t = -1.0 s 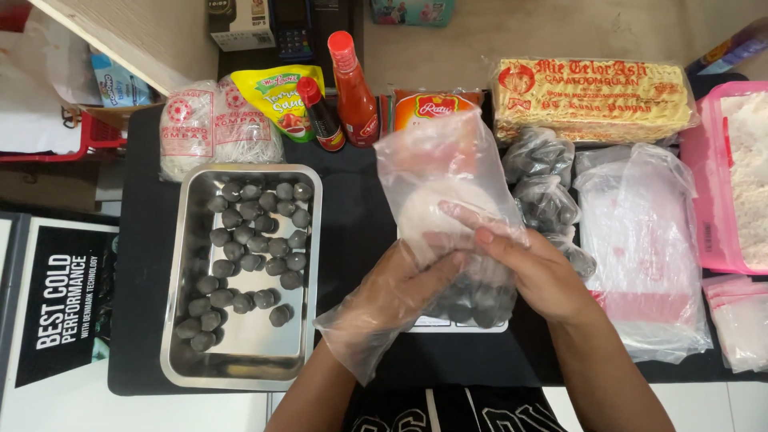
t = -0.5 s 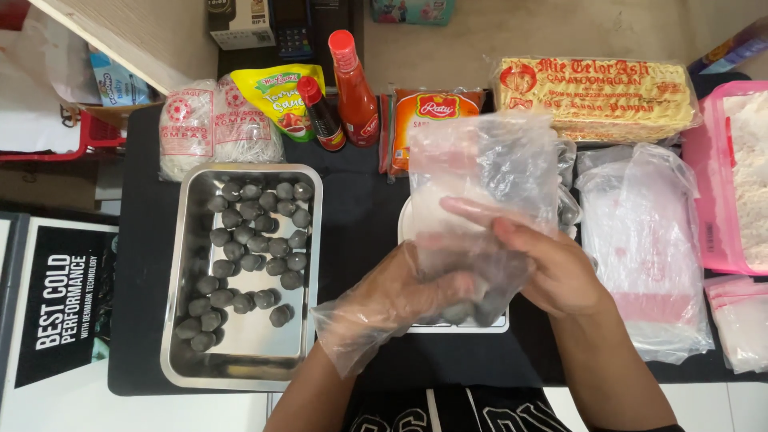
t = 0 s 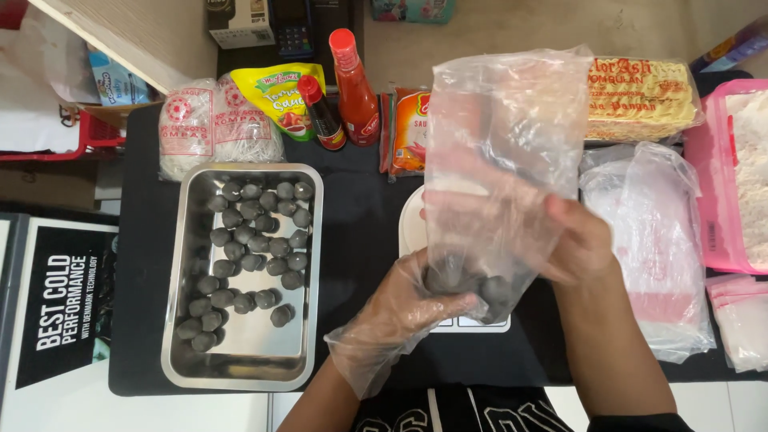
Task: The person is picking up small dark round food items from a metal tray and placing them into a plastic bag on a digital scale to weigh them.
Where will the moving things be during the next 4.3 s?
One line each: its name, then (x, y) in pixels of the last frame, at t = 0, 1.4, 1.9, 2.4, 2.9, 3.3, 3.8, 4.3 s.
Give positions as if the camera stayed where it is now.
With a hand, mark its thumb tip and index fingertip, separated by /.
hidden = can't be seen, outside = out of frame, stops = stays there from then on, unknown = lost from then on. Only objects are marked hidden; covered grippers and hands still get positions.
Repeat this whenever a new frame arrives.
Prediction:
clear plastic bag of dark balls: (478, 252) (471, 259) (482, 266) (460, 257) (484, 264) (462, 266) (422, 280) (417, 292)
left hand: (476, 300)/(475, 270) (427, 285)/(446, 278) (461, 323)/(432, 308) (455, 302)/(434, 248) (435, 299)/(403, 257) (466, 305)/(440, 267) (393, 281)/(423, 282) (394, 294)/(412, 268)
right hand: (542, 205)/(466, 191) (511, 214)/(496, 220) (537, 181)/(459, 202) (508, 201)/(476, 227) (526, 182)/(442, 184) (503, 184)/(454, 161) (489, 285)/(485, 252) (594, 303)/(522, 333)

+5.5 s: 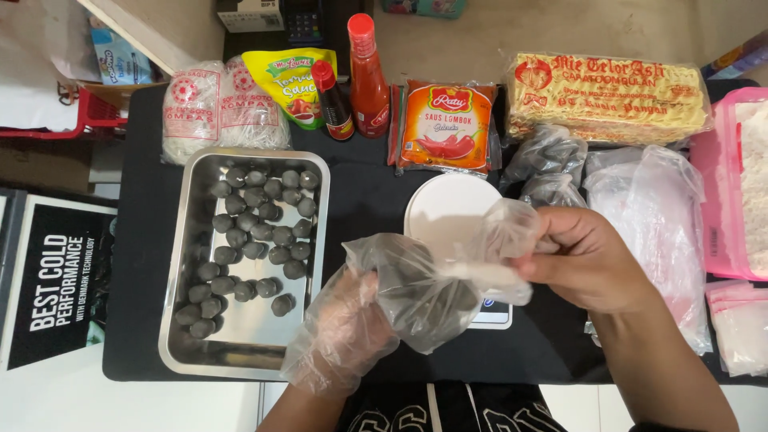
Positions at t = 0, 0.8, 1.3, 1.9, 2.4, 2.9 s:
clear plastic bag of dark balls: (422, 288) (479, 292) (476, 279) (578, 326) (579, 308) (575, 304)
left hand: (375, 269)/(371, 269) (465, 311)/(463, 263) (455, 305)/(438, 223) (544, 341)/(565, 290) (546, 318)/(564, 282) (548, 313)/(558, 277)
right hand: (518, 270)/(515, 247) (505, 262)/(487, 264) (538, 286)/(491, 259) (592, 355)/(599, 308) (592, 335)/(602, 292) (589, 336)/(602, 288)

